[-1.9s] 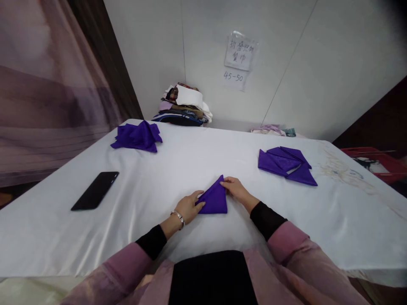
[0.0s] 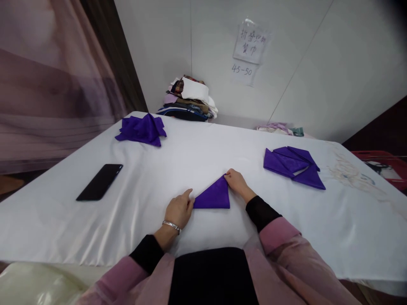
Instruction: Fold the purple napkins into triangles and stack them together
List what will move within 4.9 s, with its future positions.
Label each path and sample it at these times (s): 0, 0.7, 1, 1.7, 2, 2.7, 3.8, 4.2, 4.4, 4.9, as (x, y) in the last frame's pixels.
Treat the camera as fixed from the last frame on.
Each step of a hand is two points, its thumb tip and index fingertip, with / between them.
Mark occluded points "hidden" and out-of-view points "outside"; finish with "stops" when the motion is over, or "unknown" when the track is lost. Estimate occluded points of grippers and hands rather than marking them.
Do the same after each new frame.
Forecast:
left hand: (193, 200)/(192, 191) (225, 208)/(224, 189) (223, 209)/(222, 190) (222, 206)/(219, 190) (221, 205)/(220, 188) (222, 205)/(220, 188) (221, 204)/(223, 188) (219, 205)/(221, 186) (209, 205)/(206, 185) (188, 200)/(188, 188)
right hand: (226, 176)/(226, 175) (225, 176)/(225, 176) (224, 174)/(223, 172) (209, 181)/(210, 169) (214, 171)/(213, 164) (212, 186)/(216, 172) (204, 194)/(209, 177) (207, 192)/(211, 176) (206, 195)/(211, 178) (205, 195)/(211, 179)

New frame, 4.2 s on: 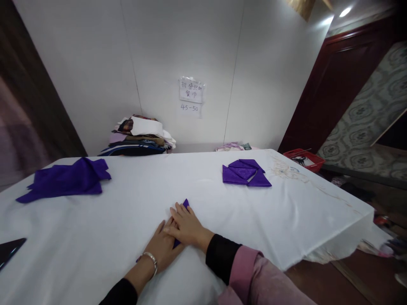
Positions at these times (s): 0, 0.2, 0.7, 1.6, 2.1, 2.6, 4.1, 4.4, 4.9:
purple triangular napkin: (174, 234) (170, 237) (172, 234) (178, 234) (178, 233) (167, 218) (166, 226) stops
left hand: (184, 241)/(184, 216) (172, 247)/(167, 223) (142, 252)/(142, 235) (169, 265)/(166, 239) (172, 246)/(180, 231) (155, 226)/(162, 220) (170, 240)/(171, 221) (121, 253)/(130, 244) (132, 247)/(138, 244)
right hand: (165, 230)/(170, 209) (164, 235)/(170, 212) (163, 235)/(171, 214) (175, 219)/(179, 204) (177, 217)/(179, 205) unknown

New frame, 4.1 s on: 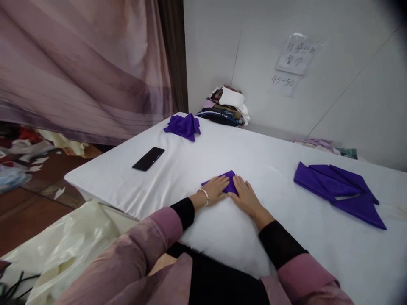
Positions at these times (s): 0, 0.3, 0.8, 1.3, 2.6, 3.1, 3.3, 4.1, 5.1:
left hand: (228, 195)/(231, 182) (199, 182)/(203, 180) (204, 183)/(207, 183) (211, 180)/(215, 177) (235, 191)/(233, 175) unknown
right hand: (228, 193)/(232, 177) (227, 194)/(231, 179) (227, 195)/(231, 179) (227, 195)/(229, 180) (257, 208)/(258, 192) (243, 209)/(244, 191) unknown

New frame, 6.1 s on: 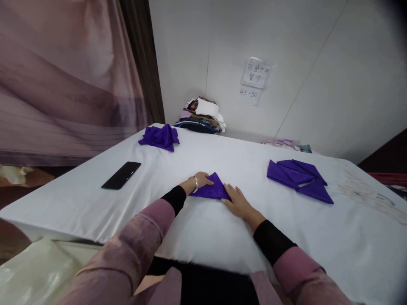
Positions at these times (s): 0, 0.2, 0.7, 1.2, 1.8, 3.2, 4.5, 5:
purple triangular napkin: (212, 188) (214, 184) (218, 208) (217, 212) (218, 212) (214, 214) (218, 210) (218, 209)
left hand: (213, 184)/(211, 182) (214, 181)/(212, 180) (214, 218)/(221, 218) (219, 232)/(220, 222) (213, 213)/(214, 202) (204, 226)/(200, 205) (213, 201)/(213, 203) (214, 201)/(214, 205)
right hand: (222, 200)/(223, 184) (226, 191)/(227, 178) (235, 193)/(230, 192) (226, 199)/(222, 189) (218, 215)/(219, 195) stops

